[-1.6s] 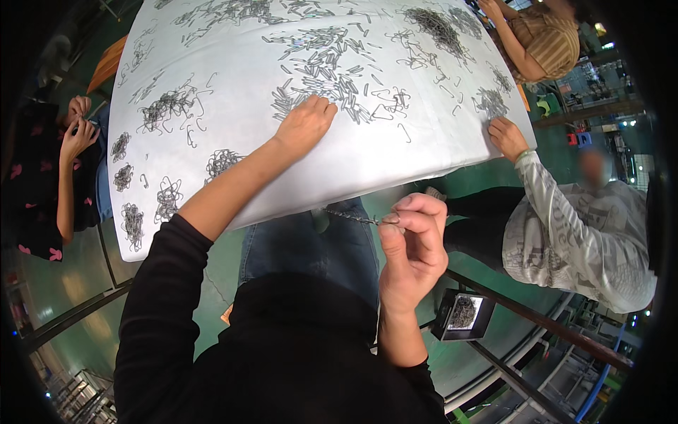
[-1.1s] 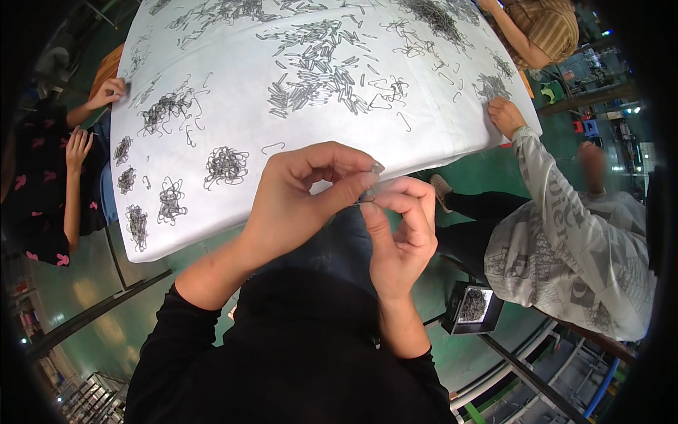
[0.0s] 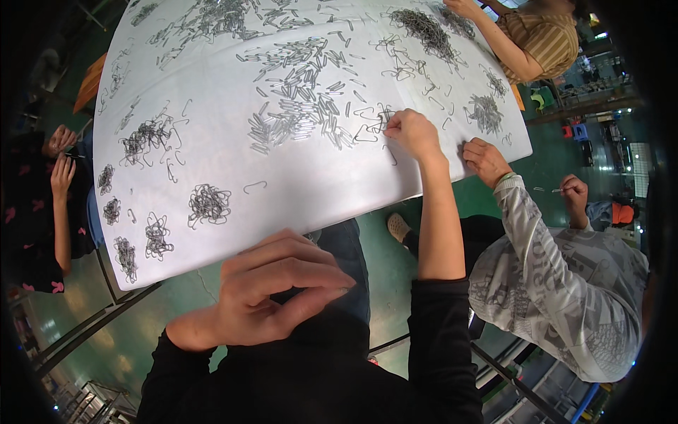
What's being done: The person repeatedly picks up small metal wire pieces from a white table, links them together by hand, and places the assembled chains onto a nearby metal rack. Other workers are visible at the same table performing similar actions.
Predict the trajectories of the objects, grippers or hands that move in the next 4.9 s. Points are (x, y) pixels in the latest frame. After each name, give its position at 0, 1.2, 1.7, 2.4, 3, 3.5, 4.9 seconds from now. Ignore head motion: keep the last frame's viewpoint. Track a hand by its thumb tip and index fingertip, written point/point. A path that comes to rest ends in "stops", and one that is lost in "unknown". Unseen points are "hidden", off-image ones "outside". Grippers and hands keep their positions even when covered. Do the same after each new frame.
chain of metal links and hooks: (345, 288) (311, 287) (369, 287) (341, 264) (353, 271) (332, 282) (370, 264)
small wire hook: (385, 129) (425, 152) (415, 152) (418, 249) (422, 278) (370, 301) hidden
left hand: (338, 289)/(346, 278) (350, 283)/(362, 277) (354, 288)/(368, 279) (377, 259)/(389, 248) (313, 179)/(313, 161) (306, 140)/(304, 134) (345, 315)/(352, 304)
right hand: (391, 131)/(392, 128) (424, 157)/(427, 155) (420, 168)/(420, 163) (425, 252)/(422, 249) (401, 278)/(414, 277) (352, 299)/(372, 300) (340, 295)/(360, 288)

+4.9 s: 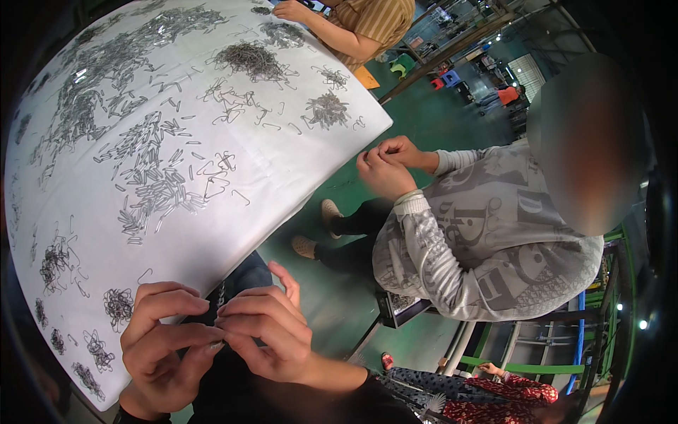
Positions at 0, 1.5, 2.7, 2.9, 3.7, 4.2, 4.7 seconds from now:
chain of metal links and hooks: (220, 297) (233, 260) (506, 351) (501, 378) outside outside outside
left hand: (218, 345)/(213, 334) (260, 254)/(260, 240) (378, 234)/(407, 224) (398, 245)/(423, 233) (333, 238)/(338, 235) (248, 226)/(255, 223) (251, 226)/(254, 224)
right hand: (218, 330)/(225, 319) (294, 250)/(295, 241) (580, 344)/(582, 326) (589, 378)/(593, 360) unknown

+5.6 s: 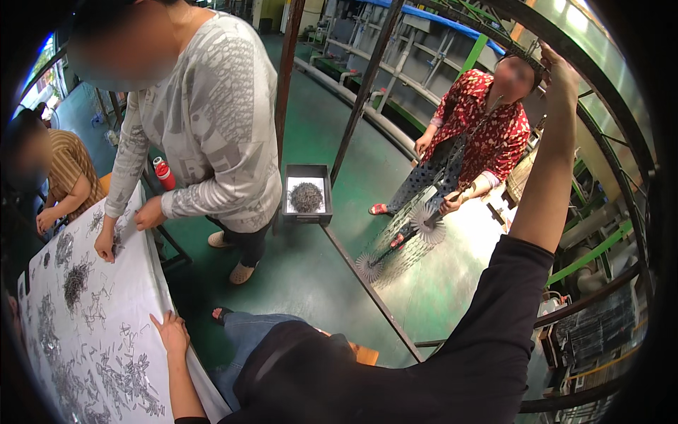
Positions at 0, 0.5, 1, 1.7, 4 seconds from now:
left hand: (181, 326)/(183, 322) (181, 326)/(183, 323) (179, 328)/(181, 324) (180, 326)/(182, 321) (129, 350)/(125, 347)
right hand: (545, 37)/(543, 35) (526, 133)/(526, 131) (402, 236)/(406, 231) (396, 244)/(399, 245) (211, 291)/(209, 286)

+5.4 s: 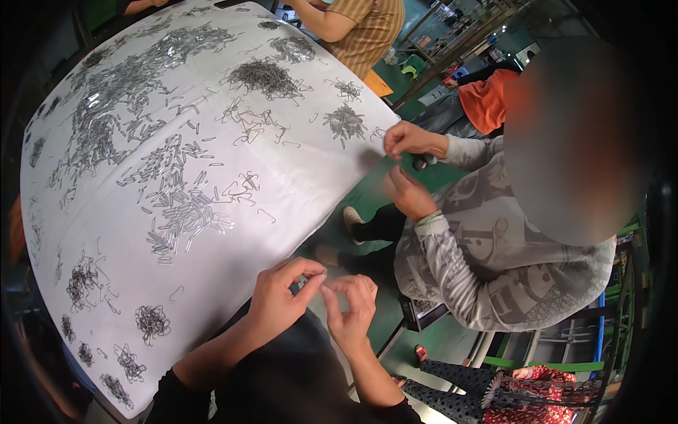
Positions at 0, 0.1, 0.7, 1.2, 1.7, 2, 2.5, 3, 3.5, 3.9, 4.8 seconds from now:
chain of metal links and hooks: (321, 282) (322, 284) (286, 305) (280, 323) (279, 329) (284, 330) (280, 317) (285, 302) (286, 290) (289, 299) (285, 304)
small wire hook: hidden hidden hidden hidden hidden (233, 167) (264, 225) (295, 291) (305, 281) (304, 288) hidden
small wire hook: hidden hidden hidden hidden (229, 214) (242, 241) stops
left hand: (319, 277)/(318, 271) (321, 279)/(320, 272) (293, 305)/(293, 300) (278, 325)/(278, 322) (278, 331)/(277, 328) (284, 332)/(282, 327) (277, 321)/(277, 316) (280, 305)/(280, 297) (217, 194)/(208, 187) (207, 182)/(209, 173) (279, 308)/(279, 301)
right hand: (325, 288)/(334, 288) (324, 289)/(332, 288) (310, 303)/(317, 294) (247, 177)/(248, 176) (237, 203)/(239, 202) (241, 173)/(239, 171) (268, 236)/(267, 232) (292, 300)/(294, 295) (299, 290)/(305, 286) (298, 296)/(304, 293) (283, 306)/(289, 303)

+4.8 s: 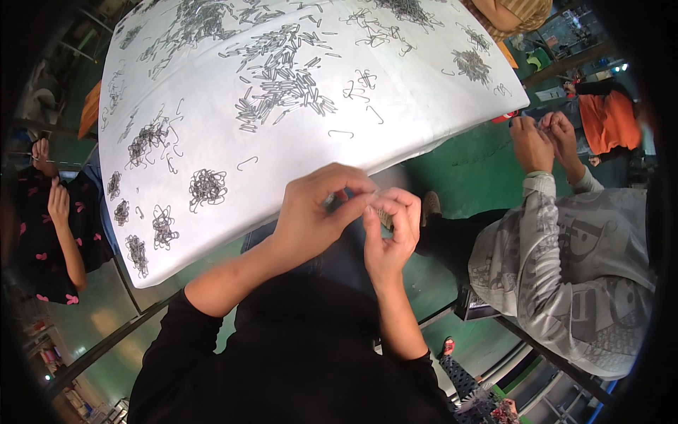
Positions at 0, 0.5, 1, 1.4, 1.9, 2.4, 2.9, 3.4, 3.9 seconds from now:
chain of metal links and hooks: (371, 197) (350, 196) (340, 199) (350, 196) (344, 193) (360, 186) (359, 196) (356, 208) (358, 192)
small wire hook: (375, 114) (368, 111) (358, 204) (369, 187) hidden hidden hidden hidden hidden
left hand: (364, 197)/(367, 188) (345, 203)/(349, 193) (340, 204)/(343, 192) (335, 193)/(338, 177) (273, 119)/(275, 111) (354, 185)/(358, 176) (353, 202)/(358, 190) (350, 212)/(353, 202) (352, 196)/(356, 183)
right hand: (366, 204)/(375, 201) (372, 114)/(377, 112) (370, 196)/(370, 192) (363, 194)/(369, 192) (347, 196)/(355, 195) (355, 198)/(364, 195) (388, 86)/(389, 83) (383, 91)/(382, 89) (380, 188)/(383, 180)

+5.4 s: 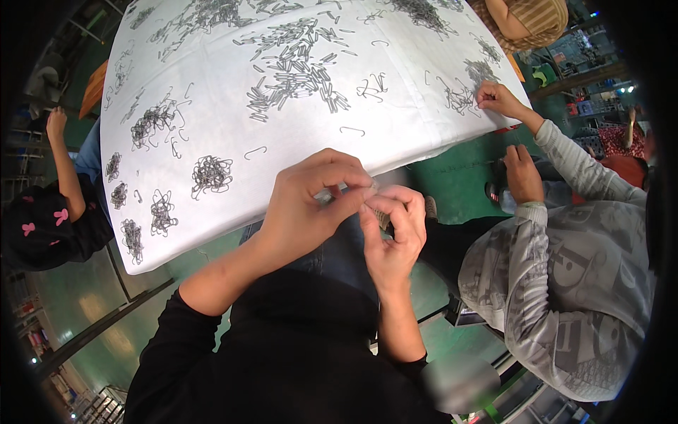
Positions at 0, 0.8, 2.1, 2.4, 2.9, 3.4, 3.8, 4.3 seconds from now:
chain of metal links and hooks: (366, 195) (333, 209) (326, 193) (326, 183) (332, 193) (366, 214) (366, 215) (354, 213)
left hand: (365, 191)/(367, 184) (349, 209)/(355, 197) (247, 114)/(246, 108) (291, 141)/(294, 128) (330, 184)/(333, 178) (358, 215)/(368, 207) (359, 218)/(367, 210) (348, 216)/(355, 205)
right hand: (359, 208)/(373, 200) (380, 153)/(381, 150) (328, 201)/(332, 199) (330, 195)/(333, 191) (338, 200)/(346, 196) (399, 109)/(402, 110) (378, 87)/(382, 88) (378, 94)/(378, 90)

